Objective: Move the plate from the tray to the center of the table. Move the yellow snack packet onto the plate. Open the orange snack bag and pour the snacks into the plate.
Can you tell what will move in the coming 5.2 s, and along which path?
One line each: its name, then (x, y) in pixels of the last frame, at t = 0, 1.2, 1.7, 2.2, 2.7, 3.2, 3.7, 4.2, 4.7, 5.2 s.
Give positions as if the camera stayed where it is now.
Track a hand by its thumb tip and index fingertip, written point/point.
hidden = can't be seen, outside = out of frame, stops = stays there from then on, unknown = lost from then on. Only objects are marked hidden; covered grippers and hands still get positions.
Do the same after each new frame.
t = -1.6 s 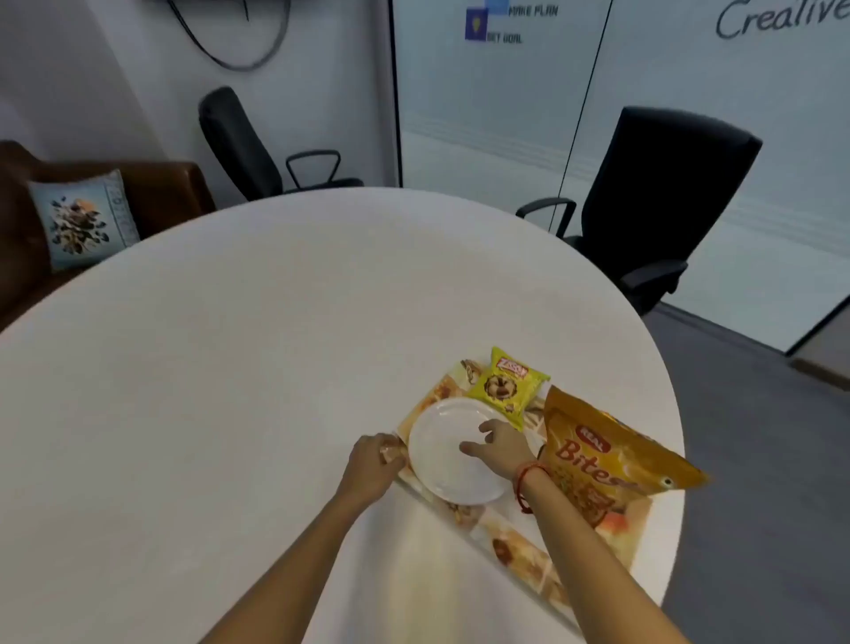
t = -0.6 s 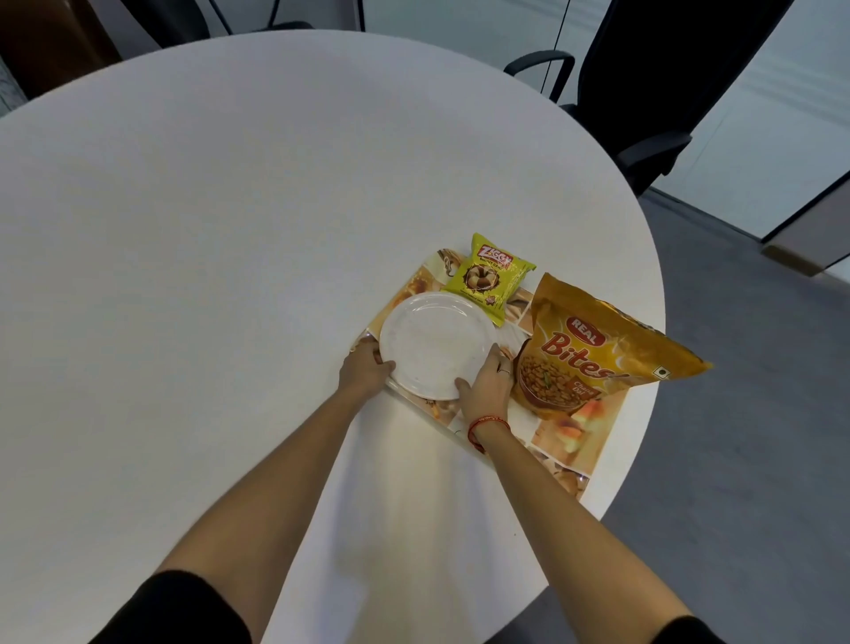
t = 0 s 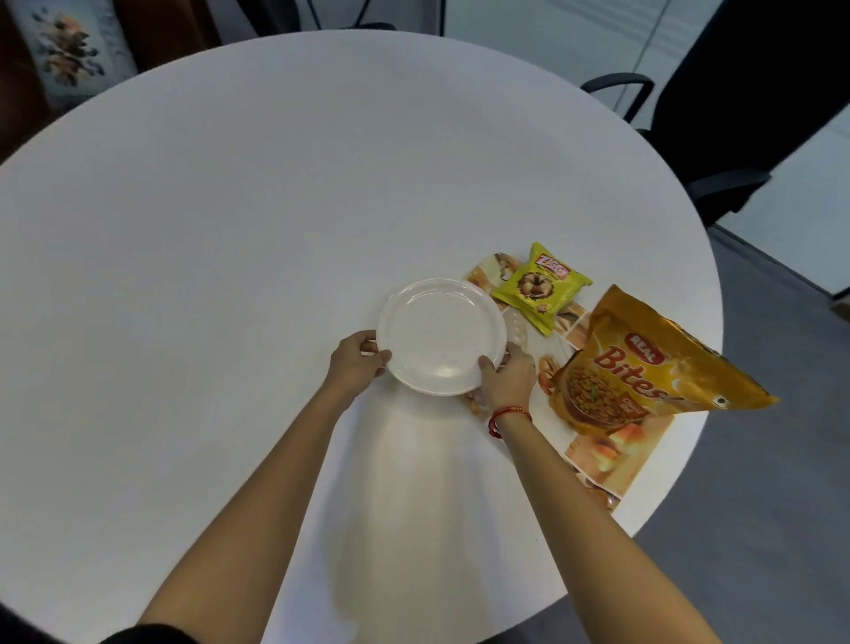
white round plate: (441, 336) (302, 433) stops
yellow Ziggy snack packet: (541, 285) (541, 285) (547, 284) (534, 280) (316, 342) (276, 395) stops
orange Real Bites snack bag: (641, 369) (641, 369) (641, 369) (641, 369) (641, 369) (641, 369) (641, 369) (628, 381) (613, 370) (595, 378)
left hand: (386, 355)/(381, 338) (264, 431)/(234, 428) (505, 274)/(495, 259) (521, 282)/(508, 273) (306, 364)/(297, 361) (268, 407)/(252, 415) (360, 294)/(348, 283) (727, 332)/(721, 320) (669, 326)/(660, 330) (657, 350)/(663, 358)
right hand: (484, 358)/(494, 348) (370, 390)/(390, 383) (544, 332)/(552, 330) (539, 283)/(546, 290) (322, 355)/(327, 348) (289, 395)/(305, 393) (496, 334)/(495, 329) (738, 362)/(710, 377) (703, 315)/(689, 336) (667, 337)/(651, 335)

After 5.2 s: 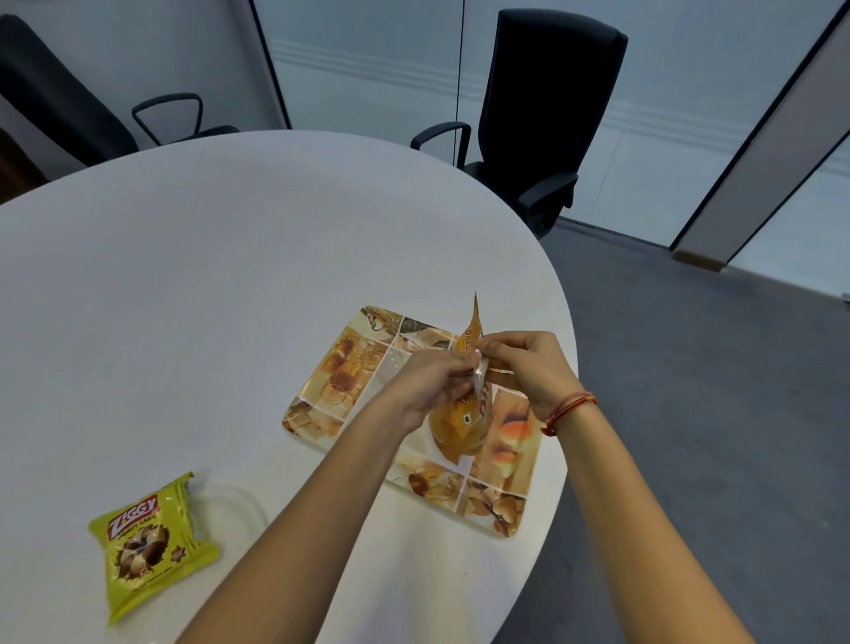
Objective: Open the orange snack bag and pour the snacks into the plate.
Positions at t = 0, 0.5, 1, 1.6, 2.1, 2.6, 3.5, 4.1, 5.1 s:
orange Real Bites snack bag: (464, 396) (462, 402) (467, 384) (475, 400) (455, 355) (324, 389) (301, 482) (291, 486) (308, 478)
left hand: (479, 359)/(484, 364) (480, 352)/(473, 375) (424, 350)/(415, 372) (490, 314)/(496, 311) (457, 296)/(450, 312) (204, 404)/(201, 398) (167, 585)/(161, 571) (155, 598)/(151, 584) (163, 570)/(160, 536)
right hand: (482, 345)/(473, 347) (484, 349)/(473, 361) (534, 338)/(534, 355) (535, 395)/(521, 407) (490, 391)/(459, 397) (370, 394)/(361, 386) (306, 473)/(323, 424) (287, 488)/(307, 420) (320, 462)/(336, 424)

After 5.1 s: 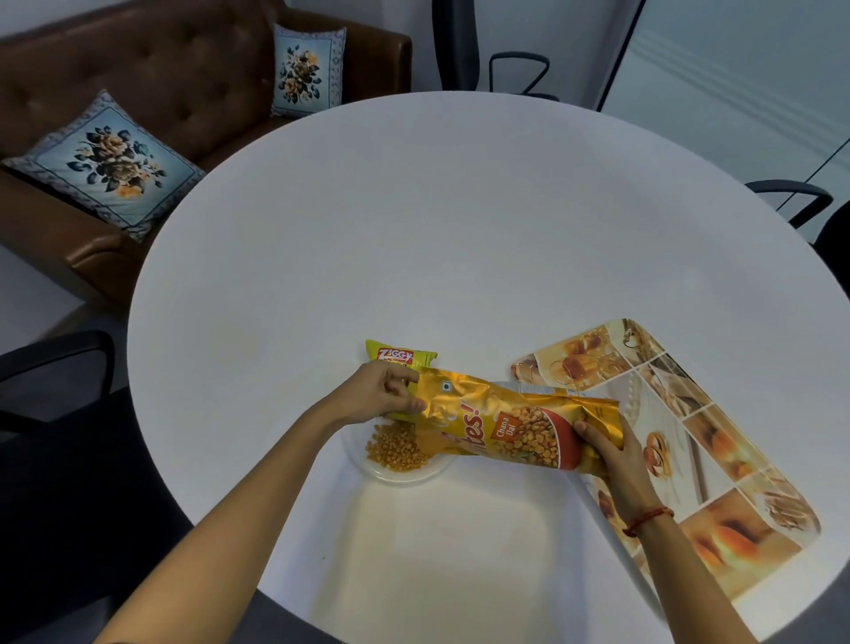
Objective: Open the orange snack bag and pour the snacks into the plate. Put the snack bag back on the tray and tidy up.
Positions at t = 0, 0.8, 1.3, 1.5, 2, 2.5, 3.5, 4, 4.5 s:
orange Real Bites snack bag: (513, 422) (529, 405) (692, 424) (748, 449) (772, 502) (788, 490) (770, 510) (766, 509) (762, 513)
left hand: (425, 408)/(422, 383) (552, 310)/(558, 308) (768, 347)/(718, 359) (843, 406)/(800, 403) outside/(843, 478) (826, 463)/(802, 458) outside/(818, 471) outside/(827, 466) outside/(828, 479)
right hand: (587, 424)/(584, 401) (587, 442)/(563, 435) (697, 469)/(617, 445) (758, 494)/(665, 463) (805, 547)/(773, 566) outside outside/(847, 457) outside/(848, 454) outside

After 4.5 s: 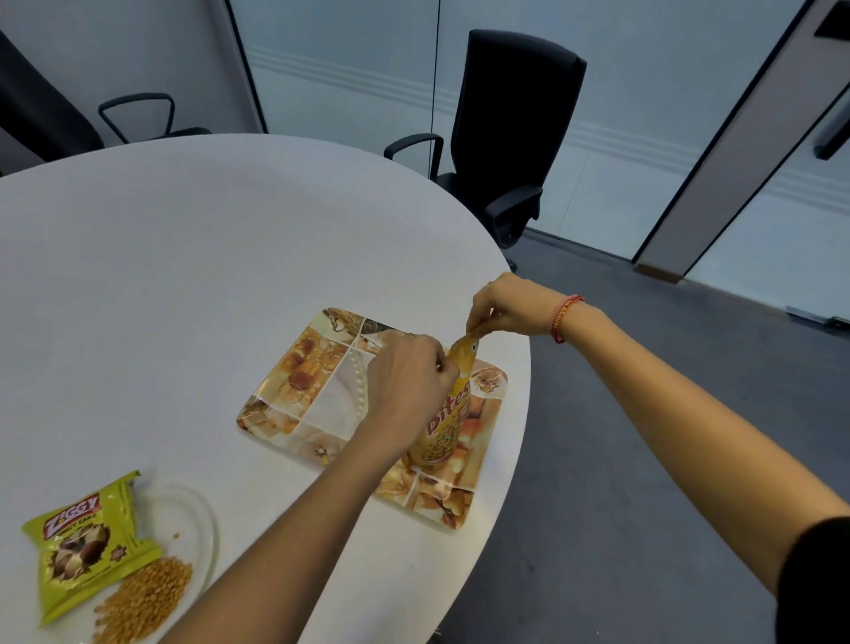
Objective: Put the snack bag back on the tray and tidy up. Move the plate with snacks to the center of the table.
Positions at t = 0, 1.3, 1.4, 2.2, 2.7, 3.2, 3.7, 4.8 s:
white round plate: (130, 571) (130, 571) (130, 571) (130, 571) (130, 571) (130, 571) (130, 571) (86, 471)
yellow Ziggy snack packet: (88, 544) (88, 544) (88, 544) (88, 544) (88, 544) (88, 544) (88, 544) (68, 435)
orange Real Bites snack bag: (445, 408) (444, 408) (444, 408) (464, 337) (472, 318) (474, 325) stops
patterned rectangular tray: (377, 413) (377, 413) (377, 413) (404, 354) (418, 336) (430, 318) stops
pile of golden snack bits: (142, 600) (142, 600) (142, 600) (142, 600) (142, 600) (142, 600) (142, 600) (107, 495)
left hand: (448, 355)/(438, 366) (252, 409)/(242, 412) (265, 431)/(253, 439) (321, 374)/(317, 369) (337, 347)/(330, 345) (245, 383)/(225, 374) outside (6, 525)/(7, 510)
right hand: (472, 333)/(469, 331) (504, 419)/(507, 424) (476, 454)/(489, 465) (485, 364)/(490, 366) (488, 342)/(499, 346) (370, 416)/(371, 409) (191, 519)/(210, 503) (162, 426)/(171, 416)

